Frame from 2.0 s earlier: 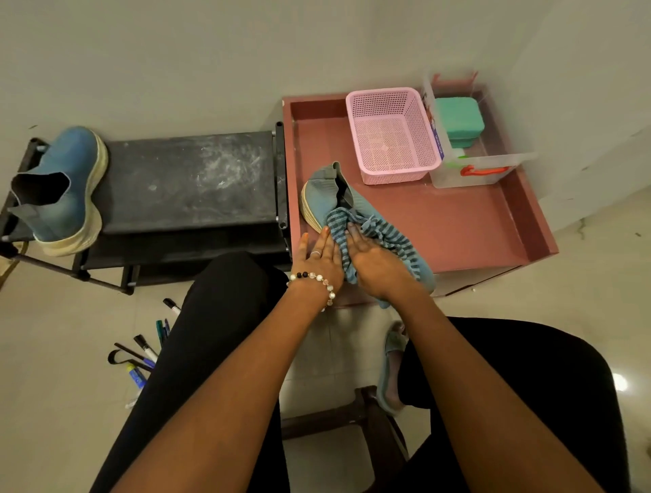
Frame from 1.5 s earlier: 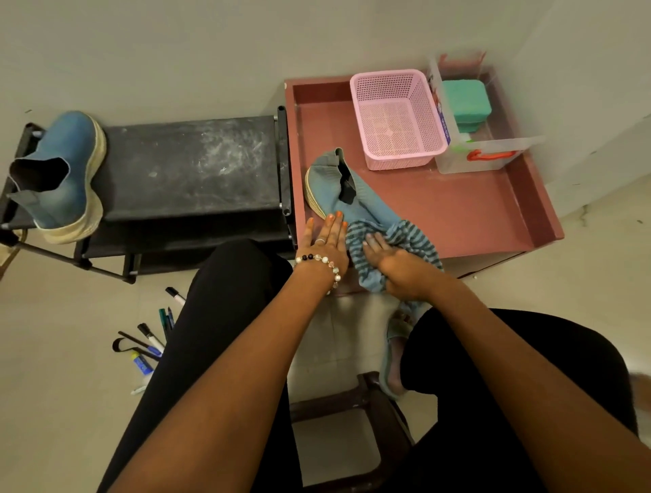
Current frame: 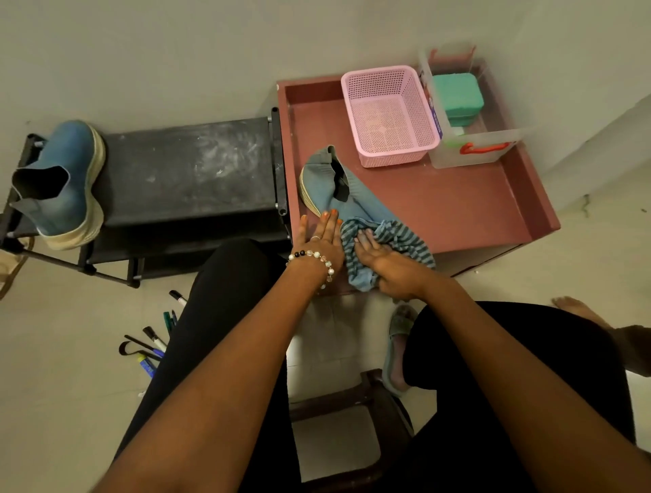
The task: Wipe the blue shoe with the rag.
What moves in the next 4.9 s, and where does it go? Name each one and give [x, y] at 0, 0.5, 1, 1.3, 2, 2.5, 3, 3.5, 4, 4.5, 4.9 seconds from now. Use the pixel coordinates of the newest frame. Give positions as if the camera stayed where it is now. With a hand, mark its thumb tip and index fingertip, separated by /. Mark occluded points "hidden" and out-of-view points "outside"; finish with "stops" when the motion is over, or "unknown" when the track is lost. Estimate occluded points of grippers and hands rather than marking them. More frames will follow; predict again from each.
blue striped rag: [387, 249] [391, 254] [396, 258] [390, 254] [399, 261] [387, 249] [386, 248] [384, 248] [388, 250] [410, 267] [451, 180]
blue slip-on shoe: [358, 211] [361, 213] [361, 214] [362, 213] [362, 215] [359, 210] [360, 208] [359, 209] [360, 208] [365, 218] [368, 221]
left hand: [324, 241]/[335, 215] [326, 243]/[337, 214] [326, 243]/[338, 214] [326, 243]/[339, 214] [325, 243]/[338, 213] [322, 245]/[339, 212] [322, 247]/[339, 212] [320, 247]/[338, 212] [320, 250]/[339, 212] [335, 248]/[342, 214] [342, 239]/[359, 208]
right hand: [384, 275]/[358, 238] [393, 280]/[365, 245] [402, 273]/[372, 252] [393, 279]/[365, 251] [418, 277]/[377, 261] [388, 274]/[361, 247] [386, 273]/[359, 240] [384, 275]/[358, 239] [386, 270]/[358, 245] [429, 261]/[400, 261] [456, 177]/[459, 157]

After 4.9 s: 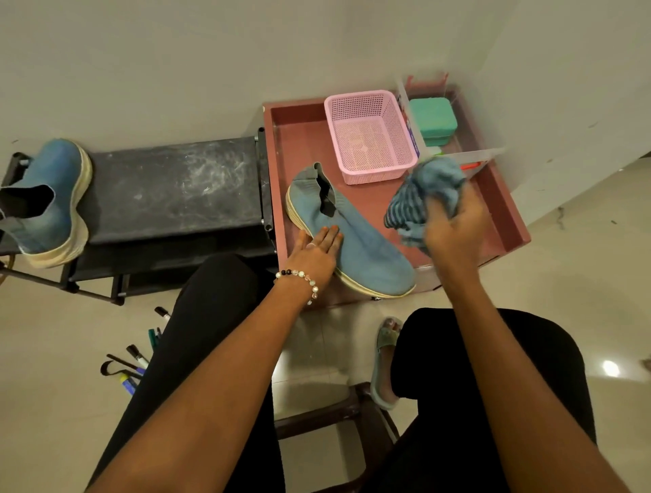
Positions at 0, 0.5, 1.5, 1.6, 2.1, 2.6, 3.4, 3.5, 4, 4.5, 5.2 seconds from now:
blue striped rag: [423, 197] [381, 231] [385, 252] [379, 240] [381, 257] [364, 229] [371, 240] [359, 225] [385, 264] [369, 245] [372, 240]
blue slip-on shoe: [350, 236] [340, 230] [343, 228] [342, 228] [343, 228] [340, 227] [339, 227] [339, 228] [342, 229] [341, 227] [340, 223]
left hand: [325, 253]/[341, 223] [321, 254]/[332, 231] [320, 256]/[331, 232] [320, 255]/[331, 232] [322, 255]/[331, 233] [319, 255]/[330, 232] [318, 256]/[330, 234] [317, 258]/[329, 238] [321, 257]/[330, 234] [313, 261]/[329, 235] [315, 262]/[326, 233]
right hand: [428, 195]/[430, 176] [367, 251]/[358, 226] [379, 283]/[362, 252] [366, 264]/[353, 235] [383, 285]/[360, 257] [354, 250]/[338, 218] [366, 261]/[344, 228] [359, 250]/[337, 215] [400, 287]/[364, 270] [377, 265]/[346, 242] [367, 258]/[341, 230]

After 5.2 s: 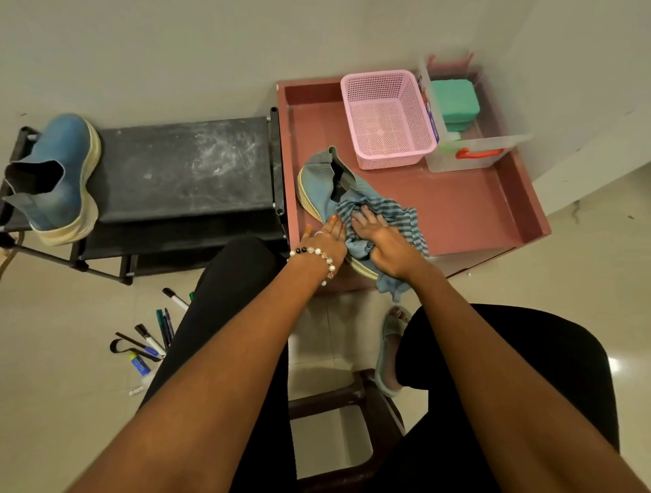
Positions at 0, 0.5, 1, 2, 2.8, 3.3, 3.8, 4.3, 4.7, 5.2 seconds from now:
blue striped rag: [387, 228] [388, 237] [432, 252] [410, 245] [386, 258] [373, 245] [375, 230] [403, 269] [364, 209] [402, 285]
blue slip-on shoe: [354, 209] [355, 213] [364, 220] [362, 209] [361, 216] [357, 213] [355, 216] [360, 222] stops
left hand: [327, 248]/[339, 220] [330, 248]/[341, 222] [340, 245]/[352, 226] [365, 229]/[363, 230] [358, 253]/[353, 215] [364, 262]/[354, 214] stops
right hand: [380, 246]/[355, 217] [392, 258]/[362, 240] [446, 254]/[436, 239] [457, 221]/[444, 223] [377, 278]/[389, 254] [380, 243]/[379, 240] [377, 230]/[379, 228] [403, 274]/[399, 272] [372, 205]/[370, 199] [412, 287]/[402, 281]

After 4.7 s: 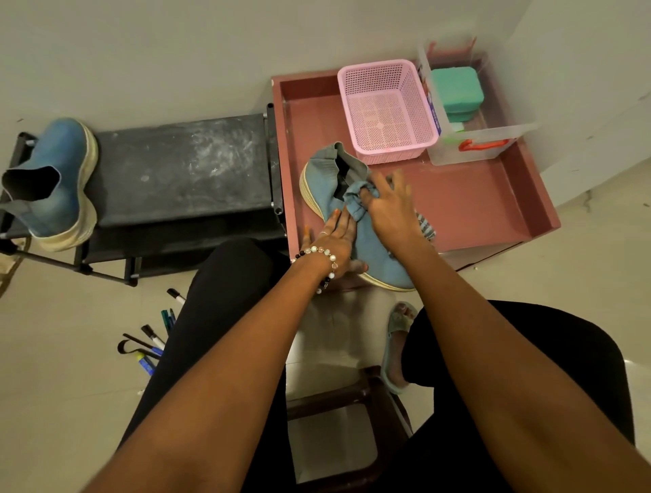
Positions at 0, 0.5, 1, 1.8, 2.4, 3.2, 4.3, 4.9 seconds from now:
blue striped rag: [364, 205] [405, 282] [361, 201] [444, 271] [421, 252] [400, 256] [401, 263] [368, 244]
left hand: [366, 263]/[351, 212] [368, 264]/[352, 210] [366, 267]/[351, 212] [361, 261]/[350, 212] [349, 200]/[344, 176] [347, 194]/[337, 203] [350, 223]/[345, 190] [373, 259]/[340, 194]
right hand: [373, 201]/[370, 195] [415, 285]/[405, 278] [372, 201]/[370, 196] [434, 237]/[440, 234] [412, 211]/[425, 205] [383, 249]/[382, 227] [388, 245]/[373, 231] [359, 227]/[350, 208]

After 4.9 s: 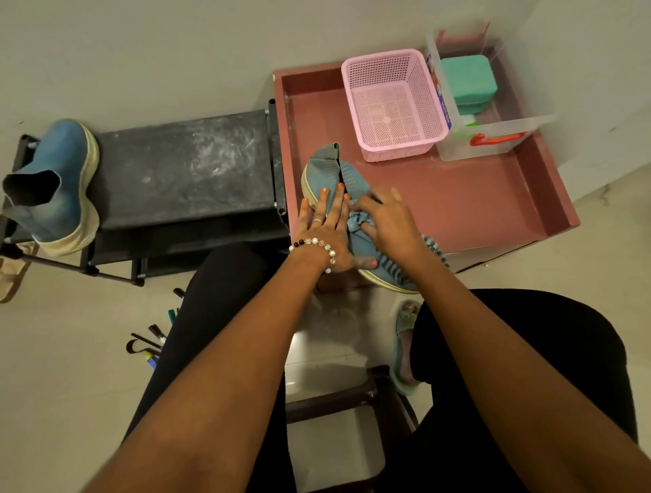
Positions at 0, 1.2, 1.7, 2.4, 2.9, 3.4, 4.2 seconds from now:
blue striped rag: [374, 246] [415, 267] [378, 237] [374, 231] [409, 257] [408, 265] [434, 279]
left hand: [379, 262]/[344, 194] [384, 275]/[350, 193] stops
right hand: [364, 228]/[354, 209] [402, 259]/[387, 247] [372, 231]/[363, 218] [377, 237]/[368, 223] [401, 237]/[386, 232] [397, 244]/[381, 242] [418, 264]/[400, 265]

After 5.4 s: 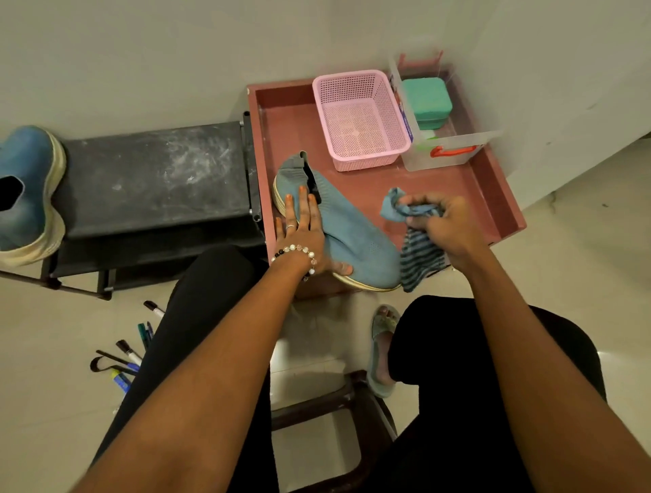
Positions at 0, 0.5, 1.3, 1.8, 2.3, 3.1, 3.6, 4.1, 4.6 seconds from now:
blue striped rag: [417, 240] [405, 280] [391, 276] [406, 285] [399, 279] [411, 287] [405, 284] [414, 250] [386, 241]
left hand: [354, 272]/[310, 197] [352, 269]/[340, 214] [349, 273]/[338, 216] [349, 272]/[338, 216] [349, 272]/[337, 216] [348, 274]/[338, 215] [348, 273]/[337, 214] [342, 248]/[343, 215] [324, 250]/[312, 237]
right hand: [407, 225]/[400, 206] [394, 263]/[378, 254] [377, 253]/[365, 253] [385, 262]/[371, 263] [380, 257]/[368, 256] [389, 264]/[377, 262] [383, 264]/[371, 261] [400, 226]/[392, 216] [365, 228]/[367, 211]

